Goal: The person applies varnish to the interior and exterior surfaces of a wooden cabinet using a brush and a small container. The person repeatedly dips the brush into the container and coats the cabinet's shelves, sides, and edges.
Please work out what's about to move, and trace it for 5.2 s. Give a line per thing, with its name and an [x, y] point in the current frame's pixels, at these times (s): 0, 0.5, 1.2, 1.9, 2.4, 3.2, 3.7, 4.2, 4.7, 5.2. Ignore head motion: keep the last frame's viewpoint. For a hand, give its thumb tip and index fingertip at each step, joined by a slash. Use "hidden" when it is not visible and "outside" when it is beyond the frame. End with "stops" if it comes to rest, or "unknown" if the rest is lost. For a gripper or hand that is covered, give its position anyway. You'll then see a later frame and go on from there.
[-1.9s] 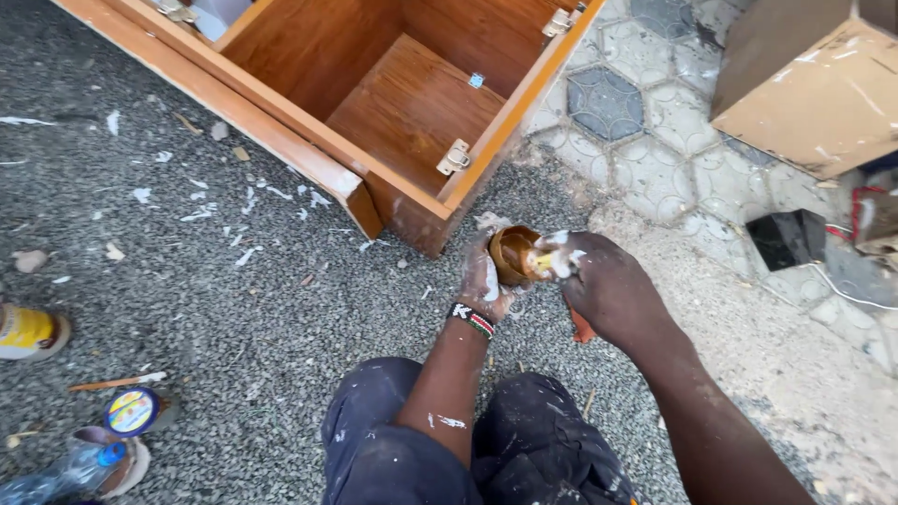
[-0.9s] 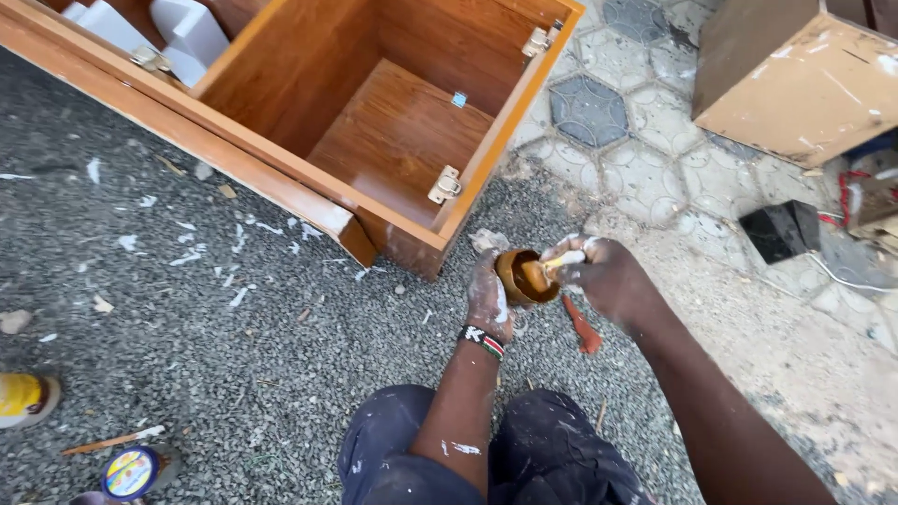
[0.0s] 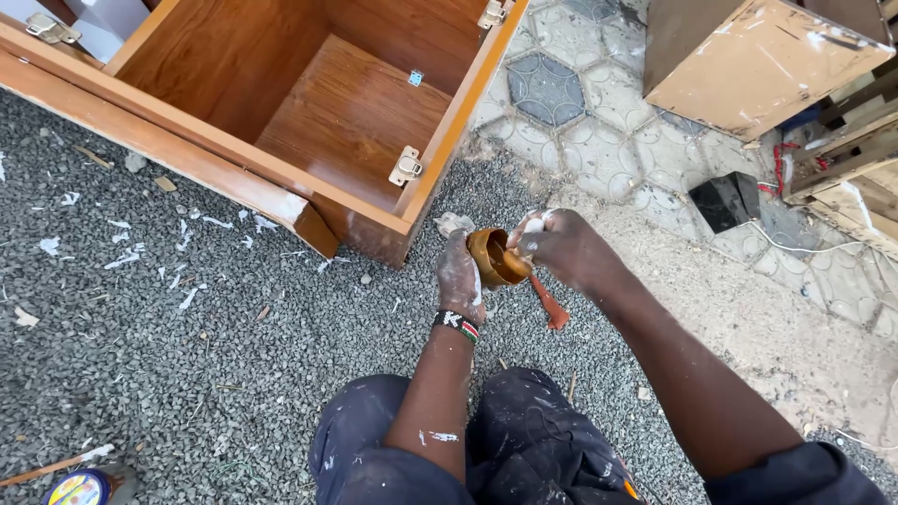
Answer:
small brown varnish cup: [492, 258] [489, 258] [519, 309] [617, 260] [636, 123] [509, 98] [504, 104] [499, 106] [494, 112] [487, 121]
yellow-handled paintbrush: [519, 254] [511, 253] [577, 285] [673, 210] [668, 62] [501, 108] [486, 113] [493, 89] [505, 75] outside
left hand: [466, 229]/[483, 242] [469, 229]/[485, 243] [480, 295]/[494, 288] [564, 253]/[576, 251] [590, 109]/[609, 109] [497, 87]/[503, 91] [487, 89]/[498, 95] [486, 88]/[490, 99] [478, 96]/[483, 102] [472, 105]/[478, 110]
right hand: [523, 240]/[518, 240] [512, 265]/[511, 265] [577, 286]/[570, 288] [681, 211]/[668, 212] [676, 60]/[661, 61] [498, 106]/[500, 106] [484, 114]/[484, 113] [492, 88]/[492, 92] [502, 73]/[502, 78] outside

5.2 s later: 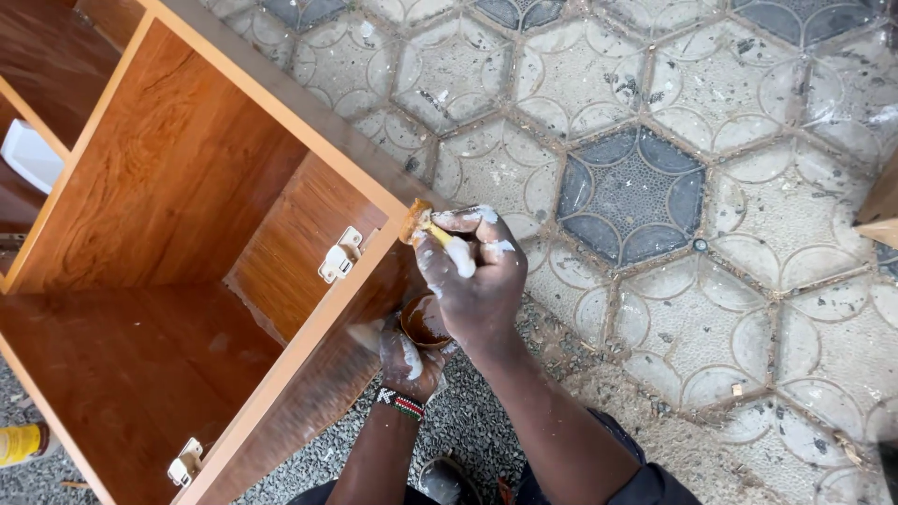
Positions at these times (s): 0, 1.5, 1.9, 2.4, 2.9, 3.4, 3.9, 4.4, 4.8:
small brown varnish cup: [424, 321] [445, 315] [451, 308] [446, 313] [447, 309] [440, 318] [436, 324] [447, 309] [461, 295]
yellow-handled paintbrush: [434, 231] [441, 247] [438, 215] [471, 250] [430, 238] [482, 248] [495, 250] [476, 241] [426, 213]
left hand: [399, 303]/[423, 296] [400, 310]/[422, 299] [406, 301]/[438, 291] [401, 300]/[430, 293] [401, 298]/[430, 290] [402, 303]/[422, 296] [388, 311]/[422, 303] [413, 292]/[428, 290] [427, 280]/[443, 278]
right hand: [424, 238]/[437, 231] [442, 240]/[454, 239] [421, 215]/[449, 200] [466, 254]/[473, 249] [431, 245]/[443, 238] [476, 246]/[480, 245] [492, 251]/[495, 250] [478, 245]/[485, 238] [431, 206]/[447, 191]

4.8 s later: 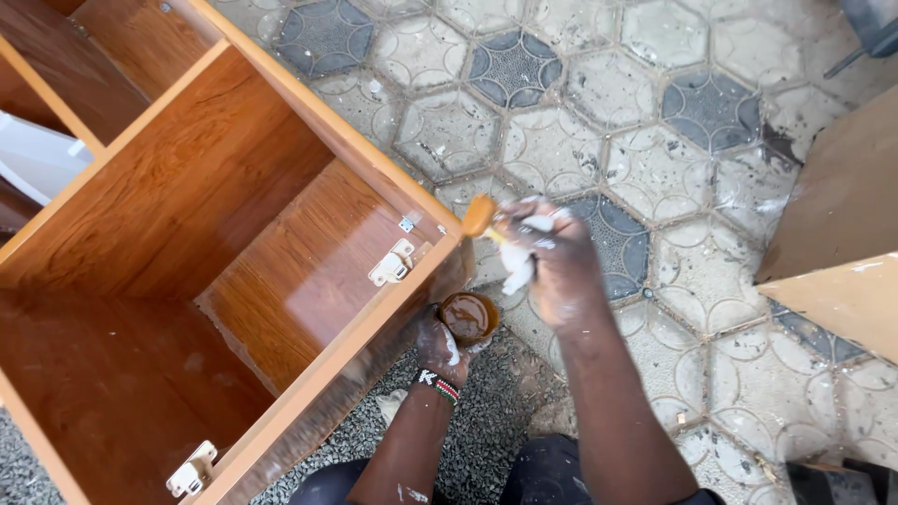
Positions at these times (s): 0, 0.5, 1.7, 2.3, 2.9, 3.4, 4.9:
small brown varnish cup: [467, 317] [486, 333] [503, 325] [500, 326] [496, 331] [485, 330] [456, 334]
yellow-handled paintbrush: [491, 227] [510, 317] [524, 322] [523, 341] [508, 350] [533, 352] [492, 245]
left hand: [440, 301]/[449, 302] [452, 308]/[468, 307] [472, 296]/[489, 295] [470, 296]/[493, 296] [475, 303]/[495, 305] [456, 305]/[472, 306] [423, 309]/[434, 308]
right hand: [500, 221]/[508, 212] [534, 326]/[522, 315] [522, 329]/[519, 313] [522, 329]/[519, 327] [511, 347]/[512, 349] [527, 332]/[519, 332] [489, 251]/[506, 241]

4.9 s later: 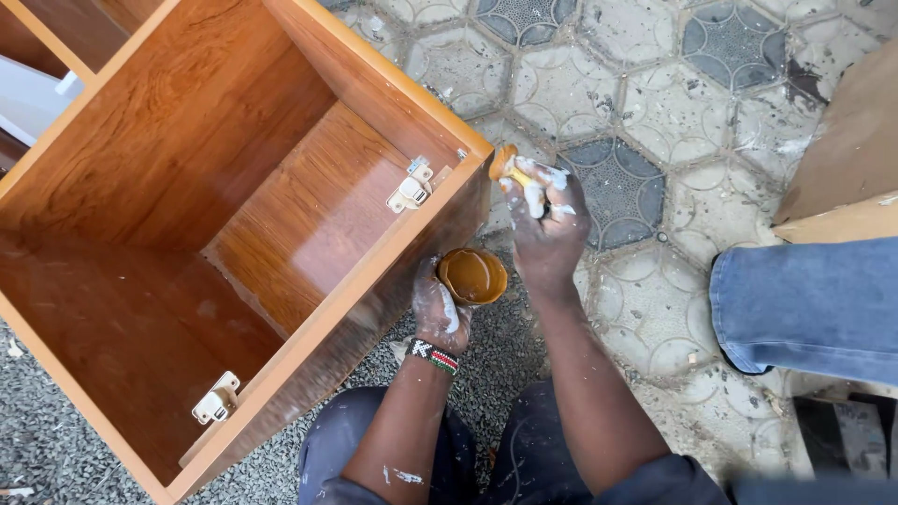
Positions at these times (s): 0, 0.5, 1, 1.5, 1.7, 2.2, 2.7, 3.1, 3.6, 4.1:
small brown varnish cup: [471, 278] [469, 279] [468, 278] [470, 283] [472, 285] [468, 291] [463, 284] [476, 270] [497, 267] [488, 275]
yellow-handled paintbrush: [515, 173] [511, 177] [504, 189] [503, 214] [505, 227] [497, 229] [500, 213] [517, 113] [500, 265] [497, 271]
left hand: [437, 252]/[448, 252] [434, 255]/[444, 256] [435, 256]/[443, 256] [446, 264]/[451, 258] [444, 271]/[455, 264] [443, 271]/[457, 267] [437, 265]/[443, 264] [444, 249]/[452, 247] [469, 244]/[483, 240] [469, 240]/[487, 241]
right hand: [512, 179]/[530, 167] [501, 179]/[510, 176] [501, 188]/[510, 186] [499, 216]/[501, 213] [500, 230]/[502, 227] [493, 228]/[494, 230] [496, 214]/[500, 215] [522, 112]/[531, 106] [532, 267]/[521, 264] [515, 279]/[512, 273]

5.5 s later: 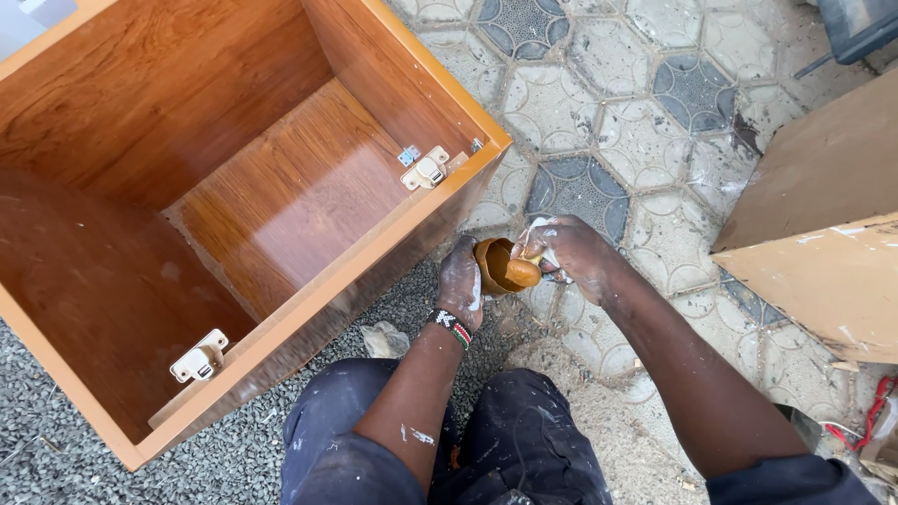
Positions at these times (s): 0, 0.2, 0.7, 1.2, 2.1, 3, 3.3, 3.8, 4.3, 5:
small brown varnish cup: [501, 267] [501, 269] [494, 266] [484, 258] [456, 264] [457, 272] [459, 274] [458, 273] [464, 267] [466, 268]
yellow-handled paintbrush: [529, 267] [517, 272] [535, 284] [550, 260] [513, 180] [492, 210] [495, 227] [485, 224] [541, 172] [490, 185]
left hand: [477, 237]/[490, 244] [478, 239]/[491, 247] [469, 241]/[476, 245] [459, 234]/[464, 236] [428, 242]/[431, 240] [439, 246]/[432, 247] [440, 252]/[439, 251] [437, 250]/[440, 251] [446, 244]/[441, 244] [442, 242]/[447, 244]
right hand: [525, 251]/[524, 249] [525, 256]/[523, 263] [541, 259]/[543, 269] [560, 247]/[554, 248] [511, 182]/[521, 176] [488, 212]/[494, 205] [487, 230]/[489, 228] [480, 224]/[480, 225] [541, 177]/[540, 170] [494, 183]/[486, 179]

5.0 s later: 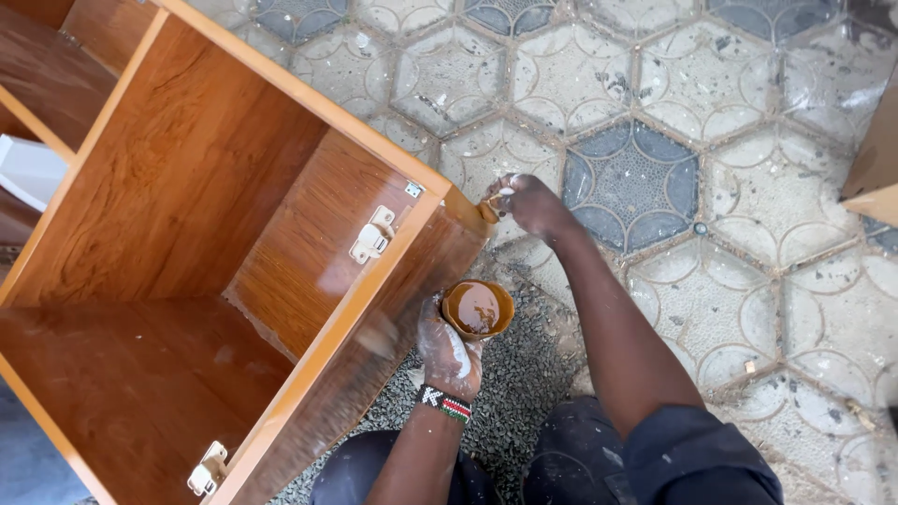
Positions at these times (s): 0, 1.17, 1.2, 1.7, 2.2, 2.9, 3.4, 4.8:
small brown varnish cup: [477, 310] [504, 286] [509, 285] [564, 284] [653, 349] hidden hidden hidden
yellow-handled paintbrush: [494, 203] [580, 298] [583, 304] [670, 351] [770, 415] hidden hidden hidden
left hand: [442, 288]/[451, 286] [460, 268]/[475, 259] [462, 268]/[478, 259] [503, 270]/[539, 251] [593, 326]/[620, 315] outside unknown
right hand: [497, 201]/[490, 196] [584, 310]/[587, 284] [587, 314]/[590, 287] [668, 371]/[666, 328] [777, 444]/[773, 395] unknown

